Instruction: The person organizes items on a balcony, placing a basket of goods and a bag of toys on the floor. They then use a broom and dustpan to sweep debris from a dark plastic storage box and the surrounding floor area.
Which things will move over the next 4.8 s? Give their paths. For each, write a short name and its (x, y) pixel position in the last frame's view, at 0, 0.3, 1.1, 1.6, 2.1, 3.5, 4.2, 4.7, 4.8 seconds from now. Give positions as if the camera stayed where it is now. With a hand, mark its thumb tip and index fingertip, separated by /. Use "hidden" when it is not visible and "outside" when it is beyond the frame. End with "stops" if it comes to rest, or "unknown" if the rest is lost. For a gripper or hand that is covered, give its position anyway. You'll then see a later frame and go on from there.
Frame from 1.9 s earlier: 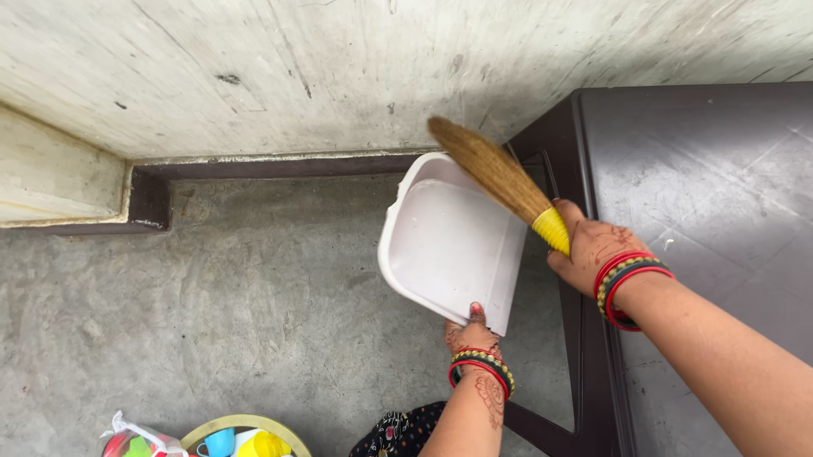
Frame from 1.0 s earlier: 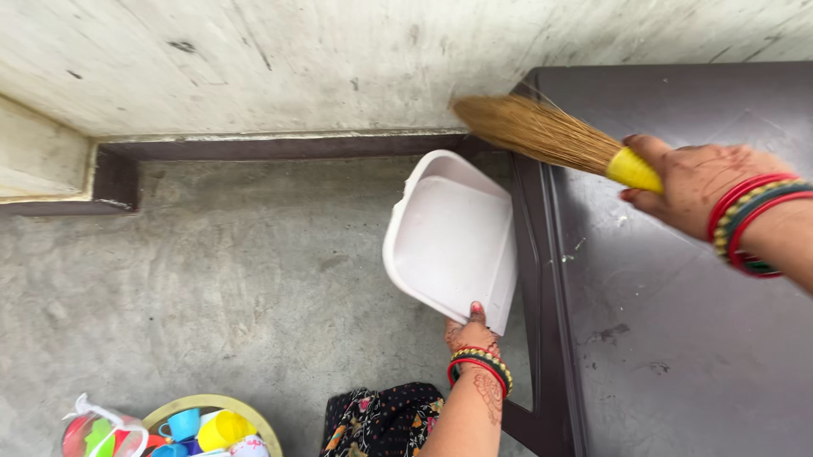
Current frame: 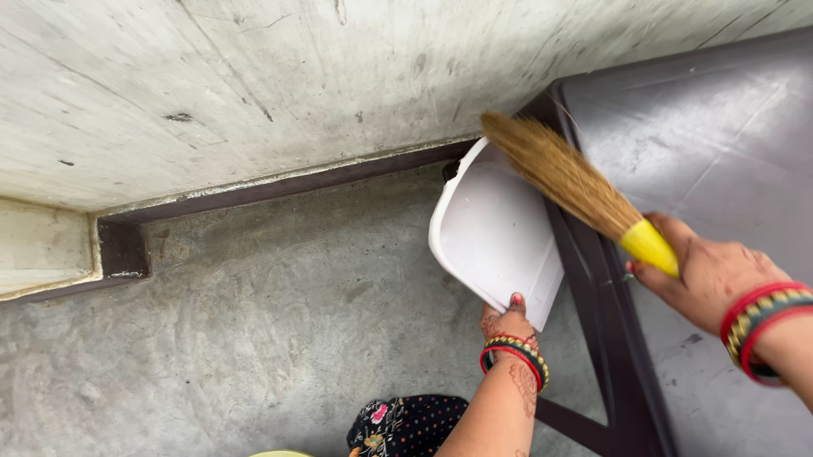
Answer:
grass broom with yellow handle: (631, 232) (628, 295) (534, 268) (628, 277) (675, 301) (662, 326) (690, 283) (722, 323) (719, 316)
white plastic dustpan: (498, 235) (498, 233) (473, 240) (536, 246) (551, 242) (548, 267) (591, 263) (597, 258) (598, 254)
left hand: (519, 291)/(508, 281) (515, 289)/(508, 280) (512, 288)/(508, 277) (548, 300)/(540, 290) (554, 296)/(546, 286) (520, 301)/(518, 290) (581, 297)/(575, 289) (589, 289)/(583, 279) (593, 285)/(585, 282)
right hand: (632, 263)/(658, 215) (619, 326)/(650, 278) (526, 292)/(553, 256) (612, 297)/(654, 269) (656, 321)/(698, 292) (648, 340)/(683, 330) (676, 295)/(713, 271) (700, 334)/(739, 314) (701, 327)/(740, 308)

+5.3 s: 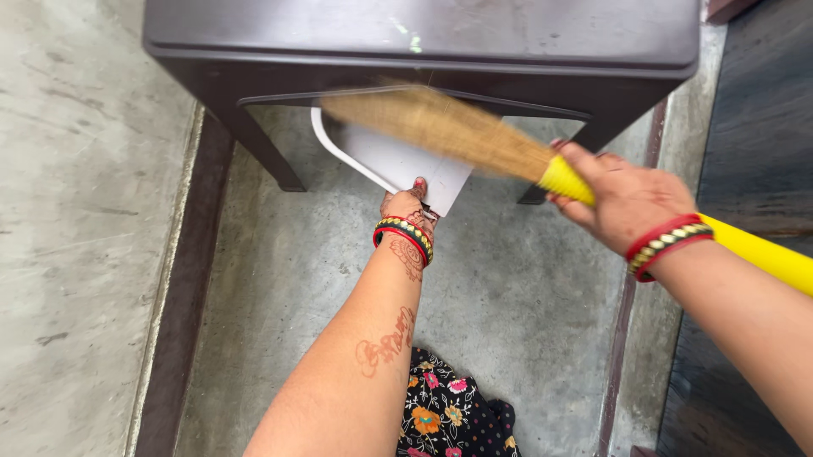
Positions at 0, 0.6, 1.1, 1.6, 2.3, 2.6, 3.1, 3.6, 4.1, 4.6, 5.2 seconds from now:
grass broom with yellow handle: (550, 171) (542, 190) (562, 203) (623, 138) (612, 143) (597, 127) (580, 159) (547, 173) (513, 147) (547, 141) (536, 135)
white plastic dustpan: (396, 154) (455, 140) (493, 151) (465, 194) (462, 151) (469, 120) (469, 85) (437, 102) (431, 98) (406, 90) (419, 93)
left hand: (421, 182)/(405, 173) (423, 181)/(419, 175) (448, 185)/(446, 180) (463, 221)/(450, 209) (473, 205)/(458, 198) (484, 169)/(472, 161) (487, 134)/(467, 124) (457, 131)/(448, 125) (452, 130)/(446, 124) (426, 133)/(411, 127) (435, 140)/(419, 136)
right hand: (549, 204)/(556, 145) (547, 220)/(550, 161) (574, 239)/(566, 177) (663, 165)/(627, 109) (601, 174)/(622, 135) (576, 147)/(604, 121) (563, 175)/(579, 166) (545, 195)/(562, 168) (512, 168)/(524, 142) (539, 157)/(560, 131) (525, 153)/(547, 126)

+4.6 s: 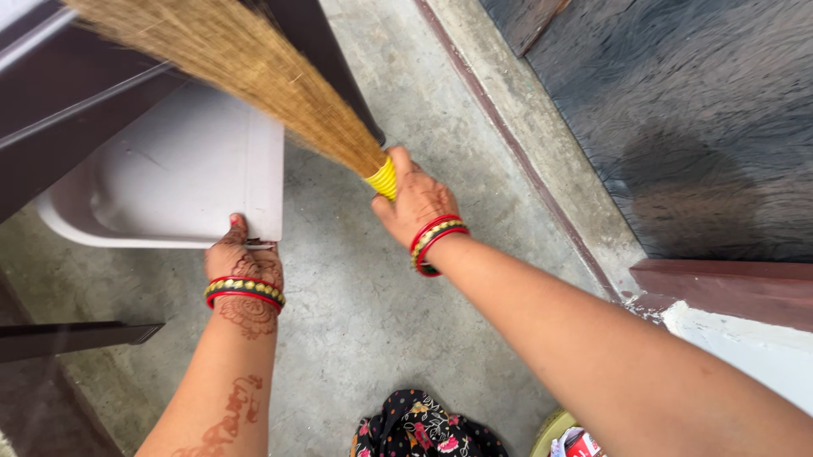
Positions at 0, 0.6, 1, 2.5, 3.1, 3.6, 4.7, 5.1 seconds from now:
grass broom with yellow handle: (380, 173) (360, 175) (359, 210) (348, 154) (311, 162) (309, 172) (245, 195) (225, 245)
white plastic dustpan: (178, 171) (194, 171) (187, 194) (211, 194) (249, 201) (243, 227) (141, 290) (138, 291)
left hand: (233, 213)/(218, 206) (244, 222)/(230, 216) (240, 227)/(227, 221) (257, 211)/(245, 205) (278, 247)/(269, 239) (270, 300)/(262, 293) (201, 345)/(197, 343) (198, 327)/(201, 329)
right hand: (377, 197)/(392, 152) (354, 204)/(371, 156) (363, 232)/(360, 174) (380, 177)/(344, 123) (350, 186)/(309, 133) (344, 201)/(302, 131) (282, 219)/(244, 150) (262, 265)/(230, 219)

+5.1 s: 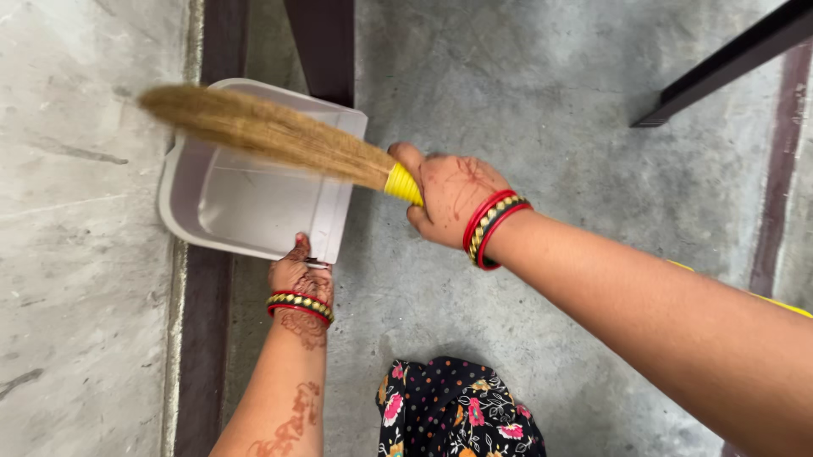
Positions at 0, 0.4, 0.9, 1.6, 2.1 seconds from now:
grass broom with yellow handle: (391, 178) (370, 186) (378, 186) (388, 189) (385, 185)
white plastic dustpan: (263, 180) (279, 175) (279, 204) (284, 231) (292, 236)
left hand: (300, 231)/(298, 234) (315, 230)/(314, 236) (319, 254)/(319, 266) (296, 295)/(295, 293) (337, 280)/(353, 271)
right hand: (416, 207)/(402, 156) (399, 213)/(389, 169) (408, 211)/(392, 168) (416, 213)/(399, 168) (412, 207)/(397, 165)

